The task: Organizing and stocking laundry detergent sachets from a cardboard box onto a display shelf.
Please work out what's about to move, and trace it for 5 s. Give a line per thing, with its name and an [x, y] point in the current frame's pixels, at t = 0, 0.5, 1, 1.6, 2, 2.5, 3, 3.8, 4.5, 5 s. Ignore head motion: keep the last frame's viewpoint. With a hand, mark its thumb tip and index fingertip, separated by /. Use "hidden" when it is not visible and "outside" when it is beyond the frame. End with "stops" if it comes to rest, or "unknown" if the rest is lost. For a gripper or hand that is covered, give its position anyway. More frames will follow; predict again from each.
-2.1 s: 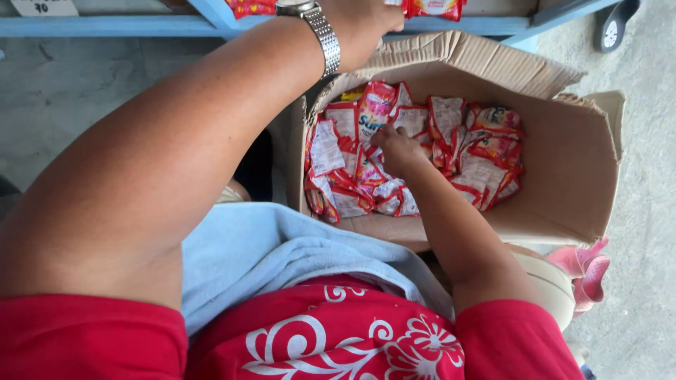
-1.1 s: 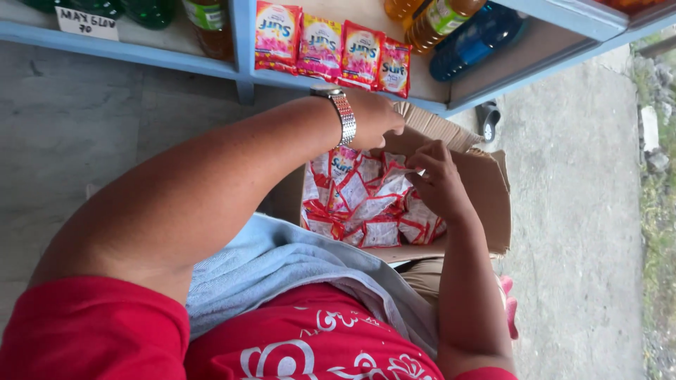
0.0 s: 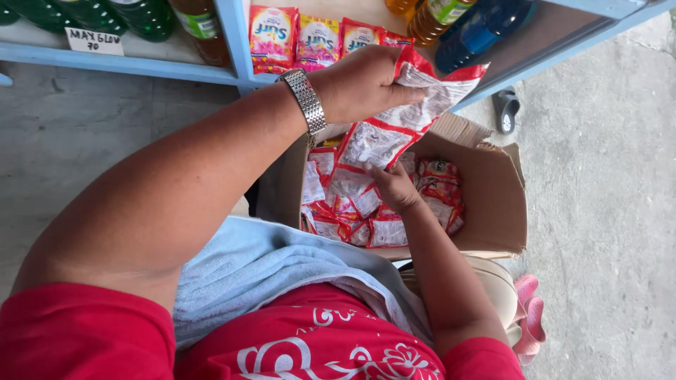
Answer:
red Surf detergent sachet strip: [396, 125] [373, 164] [404, 148] [430, 138] [424, 140] [447, 136] [434, 125] [422, 142] [443, 133] [399, 88]
left hand: [422, 97]/[427, 83] [413, 128]/[430, 112] [385, 127]/[424, 118] [406, 143]/[415, 102] [408, 126]/[411, 115] [412, 148]/[420, 120] [401, 137]/[404, 115] [417, 132]/[412, 121] [422, 153]/[423, 137] [396, 98]/[394, 90]
right hand: [366, 170]/[362, 156] [402, 153]/[379, 139] [443, 133]/[419, 116] [436, 144]/[440, 124] [446, 140]/[442, 116] [478, 139]/[476, 116] [415, 156]/[433, 121] [412, 159]/[423, 137] [438, 148]/[453, 125] [369, 162]/[363, 159]

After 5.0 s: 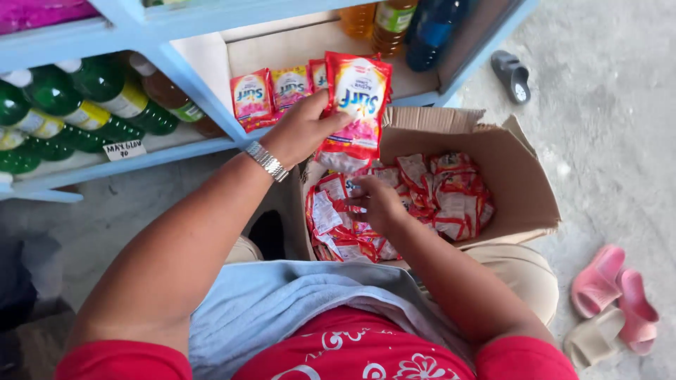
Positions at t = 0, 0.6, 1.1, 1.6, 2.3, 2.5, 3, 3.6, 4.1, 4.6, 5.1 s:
red Surf detergent sachet strip: [354, 111] [344, 122] [335, 129] [347, 137] [365, 122] [365, 123] [364, 120] [339, 127] [363, 151] [383, 161] [386, 161]
left hand: [351, 120]/[351, 114] [344, 121]/[353, 106] [331, 101]/[336, 84] [344, 114]/[353, 98] [354, 130]/[361, 111] [356, 130]/[361, 116] [353, 130]/[360, 112] [335, 99]/[340, 78] [360, 131]/[368, 118] [369, 167]/[384, 146] [380, 157]/[382, 120]
right hand: [363, 181]/[358, 180] [341, 198]/[335, 178] [361, 179]/[342, 164] [358, 220]/[339, 195] [382, 179]/[389, 168] [375, 181]/[372, 169] [369, 184]/[357, 161] [368, 189]/[372, 165] [375, 214]/[363, 206] [408, 153]/[407, 144] [410, 151]/[433, 127]

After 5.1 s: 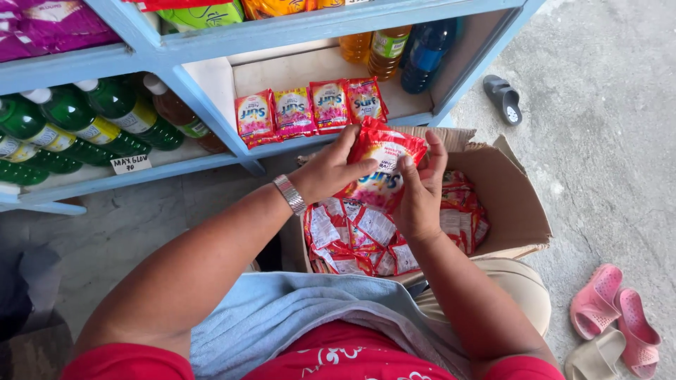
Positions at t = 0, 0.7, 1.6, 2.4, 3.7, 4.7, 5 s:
red Surf detergent sachet strip: [382, 167] [382, 177] [363, 210] [366, 170] [376, 86] [365, 83] [366, 85]
left hand: [376, 163]/[379, 127] [370, 167]/[377, 146] [368, 192]/[367, 186] [352, 163]/[348, 124] [368, 119]/[374, 102] [370, 123]/[377, 113] [375, 126]/[371, 116]
right hand: [405, 156]/[428, 133] [386, 170]/[391, 156] [374, 195]/[364, 182] [391, 170]/[383, 156] [392, 106]/[387, 97] [394, 111]/[389, 93] [389, 120]/[380, 100]

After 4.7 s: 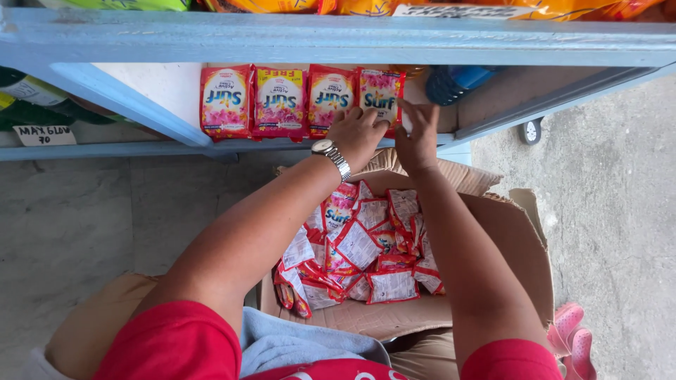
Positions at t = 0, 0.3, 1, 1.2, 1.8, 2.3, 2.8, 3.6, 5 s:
red Surf detergent sachet strip: [379, 98] [382, 103] [385, 122] stops
red Surf detergent sachet strip: [358, 246] [358, 246] [358, 246] [362, 245] [357, 277] [392, 332] [364, 337] outside outside
left hand: [372, 139]/[383, 125] [377, 141]/[375, 126] [337, 257]/[354, 251] [342, 263]/[355, 252] [332, 261]/[363, 251] [328, 256]/[384, 239] [390, 306]/[400, 276] outside outside/[368, 351]
right hand: [407, 124]/[408, 99] [397, 142]/[393, 113] [359, 249]/[368, 226] [371, 243]/[375, 229] [373, 240]/[369, 223] [458, 281]/[455, 273] [446, 276]/[436, 269] [418, 237]/[361, 219] [347, 348]/[314, 302]

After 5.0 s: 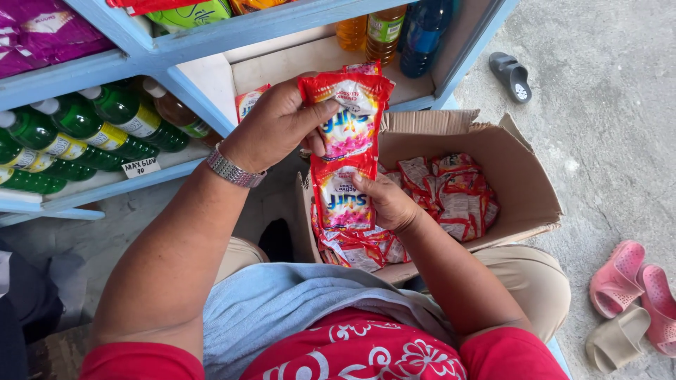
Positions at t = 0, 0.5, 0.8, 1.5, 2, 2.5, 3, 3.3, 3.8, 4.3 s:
red Surf detergent sachet strip: [345, 148] [337, 135] [351, 143] [360, 168] [413, 148] [406, 146] [373, 138] [375, 158] [378, 159] [373, 154]
left hand: [333, 104]/[341, 101] [318, 90]/[324, 98] [322, 105]/[320, 93] [341, 122]/[344, 113] [366, 134]/[387, 118] [386, 154]/[394, 126] [369, 127]/[371, 120] [372, 145]/[365, 142] [375, 143]/[361, 129] [369, 143]/[362, 119]
right hand: [356, 174]/[334, 168] [363, 163]/[352, 157] [391, 145]/[373, 148] [372, 174]/[368, 159] [422, 139]/[430, 131] [443, 124]/[438, 117] [412, 137]/[397, 130] [388, 148]/[369, 147] [383, 162]/[375, 156] [381, 158]/[375, 149]

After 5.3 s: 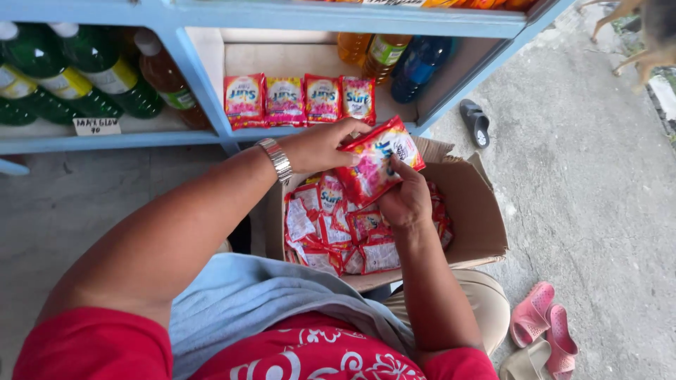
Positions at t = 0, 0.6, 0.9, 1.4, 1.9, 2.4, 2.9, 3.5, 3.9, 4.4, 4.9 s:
red Surf detergent sachet strip: [378, 161] [380, 168] [363, 157] [351, 192] [370, 162] [357, 178] [357, 174] [338, 167] [357, 159] [334, 167] [300, 95]
left hand: [357, 164]/[370, 135] [356, 178]/[357, 156] [344, 150]/[352, 116] [345, 191]/[366, 172] [342, 152]/[343, 127] [355, 169]/[357, 142] [358, 164]/[360, 139] [338, 148]/[339, 133] [335, 169]/[336, 148] [310, 171]/[315, 158] [276, 104]/[275, 88]
right hand: [393, 159]/[383, 147] [395, 162]/[385, 149] [392, 165]/[392, 150] [333, 207]/[333, 181] [378, 168]/[374, 149] [367, 175]/[365, 154] [375, 163]/[370, 150] [354, 166]/[353, 153] [372, 155]/[370, 142] [333, 189]/[337, 160] [303, 114]/[303, 89]

